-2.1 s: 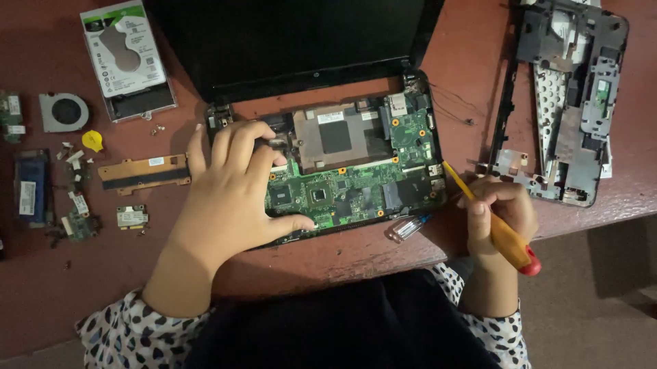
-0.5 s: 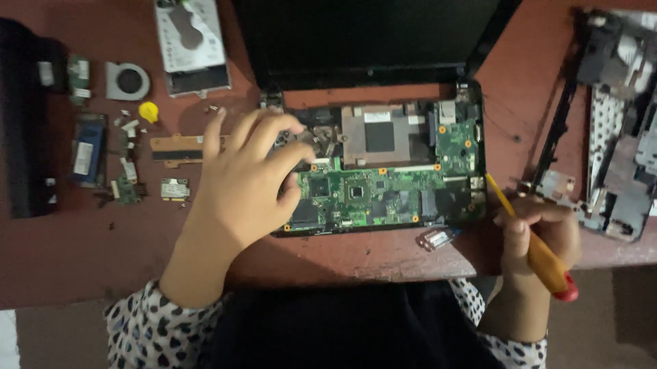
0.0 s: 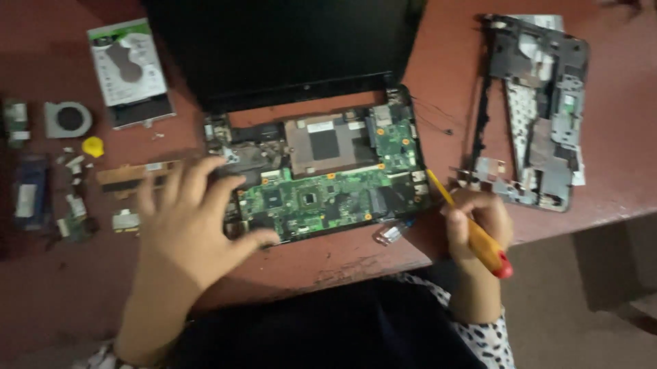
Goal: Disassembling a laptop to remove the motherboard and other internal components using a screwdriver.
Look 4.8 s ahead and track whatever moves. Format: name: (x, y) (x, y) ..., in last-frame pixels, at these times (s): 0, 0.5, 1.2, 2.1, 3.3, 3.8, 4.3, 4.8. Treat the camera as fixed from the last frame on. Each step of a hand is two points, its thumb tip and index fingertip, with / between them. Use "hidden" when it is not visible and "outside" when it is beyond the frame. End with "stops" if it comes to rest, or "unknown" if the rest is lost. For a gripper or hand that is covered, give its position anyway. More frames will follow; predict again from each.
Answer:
yellow screwdriver with red cap: (472, 228) (503, 228) (451, 192) (448, 199) (446, 194) (448, 185) (479, 188) (473, 195)
left hand: (277, 237)/(239, 178) (293, 248)/(244, 190) (252, 193)/(247, 198) (274, 184)/(249, 198) (272, 190)/(246, 200) (292, 252)/(256, 182) (299, 248)/(267, 193) (294, 257)/(275, 210)
right hand: (458, 211)/(459, 214) (507, 243)/(493, 217) (427, 177)/(435, 177) (432, 183)/(435, 188) (438, 181)/(433, 184) (428, 174)/(439, 172) (461, 182)/(480, 171) (462, 188)/(460, 175)

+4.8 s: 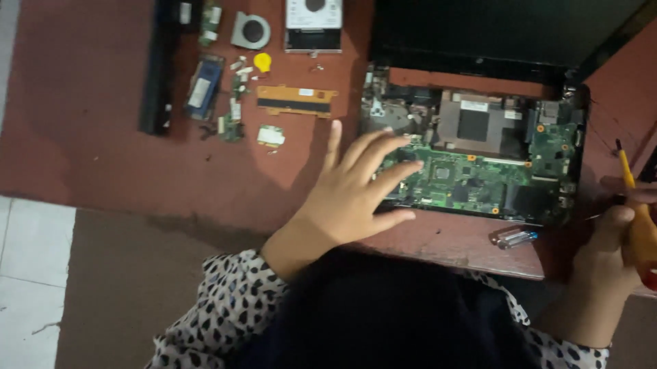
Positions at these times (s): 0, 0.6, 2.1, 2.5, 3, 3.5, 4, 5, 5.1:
yellow screwdriver with red cap: (639, 217) (618, 222) (648, 240) (648, 240) (656, 226) (598, 256) (612, 239) (622, 231) (624, 227)
left hand: (416, 217)/(418, 165) (326, 224)/(280, 178) (485, 202)/(512, 192) (482, 201)/(512, 196) (473, 208)/(505, 198) (468, 207)/(502, 199) (468, 205)/(497, 202) (460, 206)/(492, 203) (466, 207)/(489, 203)
right hand: (629, 205)/(624, 192) (598, 196)/(606, 194) (607, 231)/(593, 218) (607, 229)/(592, 219) (634, 221)/(607, 212) (543, 234)/(544, 238) (566, 241)/(568, 211) (570, 234)/(611, 201) (582, 224)/(591, 204)

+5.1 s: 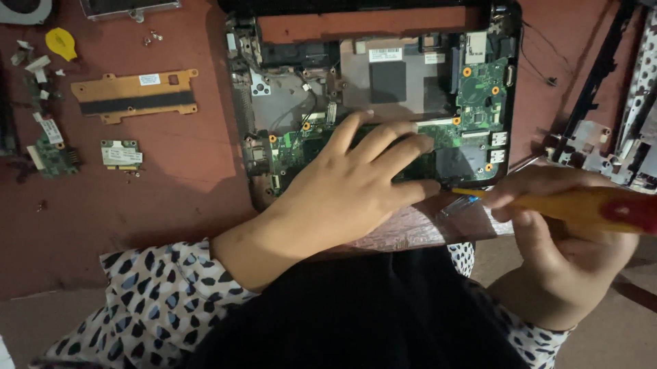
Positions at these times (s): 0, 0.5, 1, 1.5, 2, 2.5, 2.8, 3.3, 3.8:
yellow screwdriver with red cap: (567, 204) (566, 222) (574, 214) (565, 218) (561, 216) (571, 223) (587, 218) (577, 211) (563, 206)
left hand: (399, 194)/(423, 187) (399, 193)/(429, 186) (409, 194)/(442, 184) (403, 189)/(427, 184) (405, 192)/(437, 182) (412, 190)/(432, 182) (410, 193)/(446, 182) (409, 200)/(439, 186) (404, 200)/(443, 188)
right hand: (522, 203)/(530, 180) (497, 218)/(528, 201) (516, 217)/(538, 217) (516, 215)/(585, 164) (529, 214)/(554, 207) (509, 214)/(587, 181) (538, 226)/(548, 212) (550, 213)/(522, 202) (527, 217)/(553, 166)

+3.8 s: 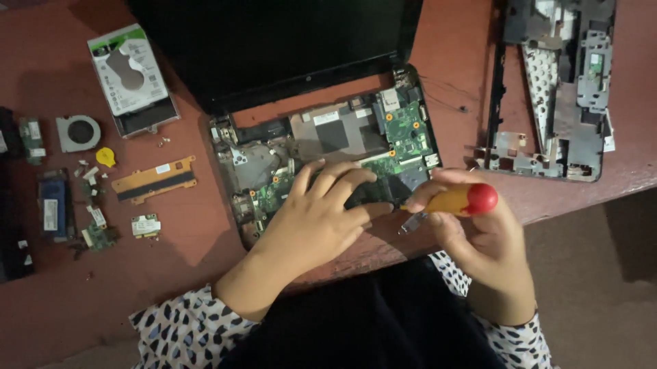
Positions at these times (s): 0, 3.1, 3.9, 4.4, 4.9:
yellow screwdriver with red cap: (452, 202) (513, 180) (508, 166) (503, 165) (502, 166)
left hand: (362, 225)/(387, 208) (225, 209)/(216, 199) (402, 210)/(398, 197) (397, 210)/(402, 196) (396, 214)/(402, 200)
right hand: (433, 216)/(433, 175) (551, 188)/(528, 179) (495, 170)/(518, 145) (493, 168)/(512, 145) (492, 170)/(509, 144)

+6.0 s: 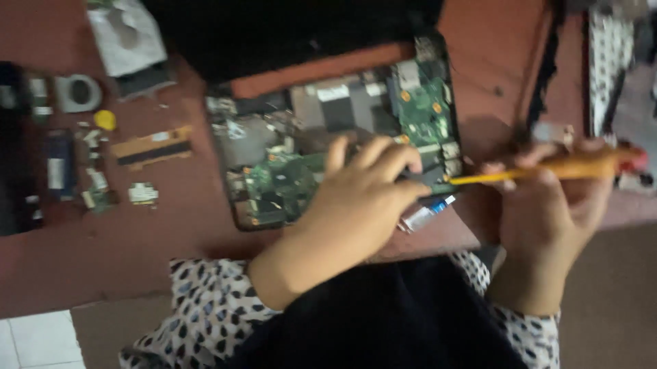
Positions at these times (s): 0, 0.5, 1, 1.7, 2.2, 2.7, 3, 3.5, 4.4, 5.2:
yellow screwdriver with red cap: (550, 169) (554, 165) (568, 167) (571, 166) (576, 166) (559, 171) (533, 172) (535, 175) (536, 172) (531, 170)
small black bracket: hidden hidden hidden hidden hidden hidden (417, 197) (419, 200) (147, 172) (167, 168)
left hand: (395, 200)/(423, 193) (404, 190)/(403, 209) (426, 173)/(428, 185) (404, 185)/(413, 210) (384, 188)/(394, 195) (369, 178)/(382, 199) (381, 187)/(389, 198) (387, 180)/(389, 195) (137, 181)/(144, 175) (148, 173)/(156, 179)
right hand: (540, 167)/(577, 137) (559, 163)/(570, 162) (575, 165)/(606, 146) (572, 163)/(603, 144) (574, 165)/(607, 143) (548, 172)/(581, 149) (517, 176)/(549, 152) (521, 176)/(553, 154) (529, 172)/(559, 153) (532, 169)/(556, 150)

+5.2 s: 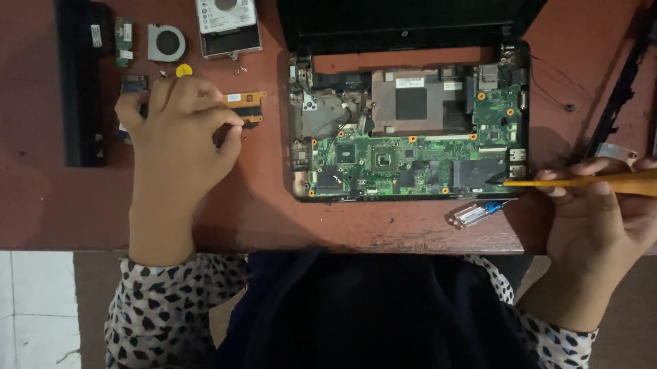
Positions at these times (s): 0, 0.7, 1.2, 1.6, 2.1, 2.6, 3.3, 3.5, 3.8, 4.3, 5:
yellow screwdriver with red cap: (601, 183) (611, 183) (464, 204) (406, 191) (444, 223) (374, 200) (394, 183) (394, 187) (396, 215) (376, 200) (384, 217)
left hand: (227, 126)/(232, 133) (229, 125)/(235, 125) (348, 188)/(333, 176) (342, 194)/(331, 170) (337, 201)/(336, 176) (333, 193)/(334, 178) (336, 189)/(325, 180) (340, 192)/(323, 181) (337, 186)/(327, 181) (330, 167)/(322, 181) (339, 171)/(323, 179)
right hand: (601, 182)/(631, 167) (615, 184)/(636, 171) (477, 214)/(482, 175) (393, 197)/(418, 165) (429, 244)/(448, 205) (349, 210)/(352, 207) (379, 198)/(367, 161) (369, 205)/(374, 197) (362, 223)/(369, 223) (371, 212)/(355, 160) (368, 228)/(365, 155)

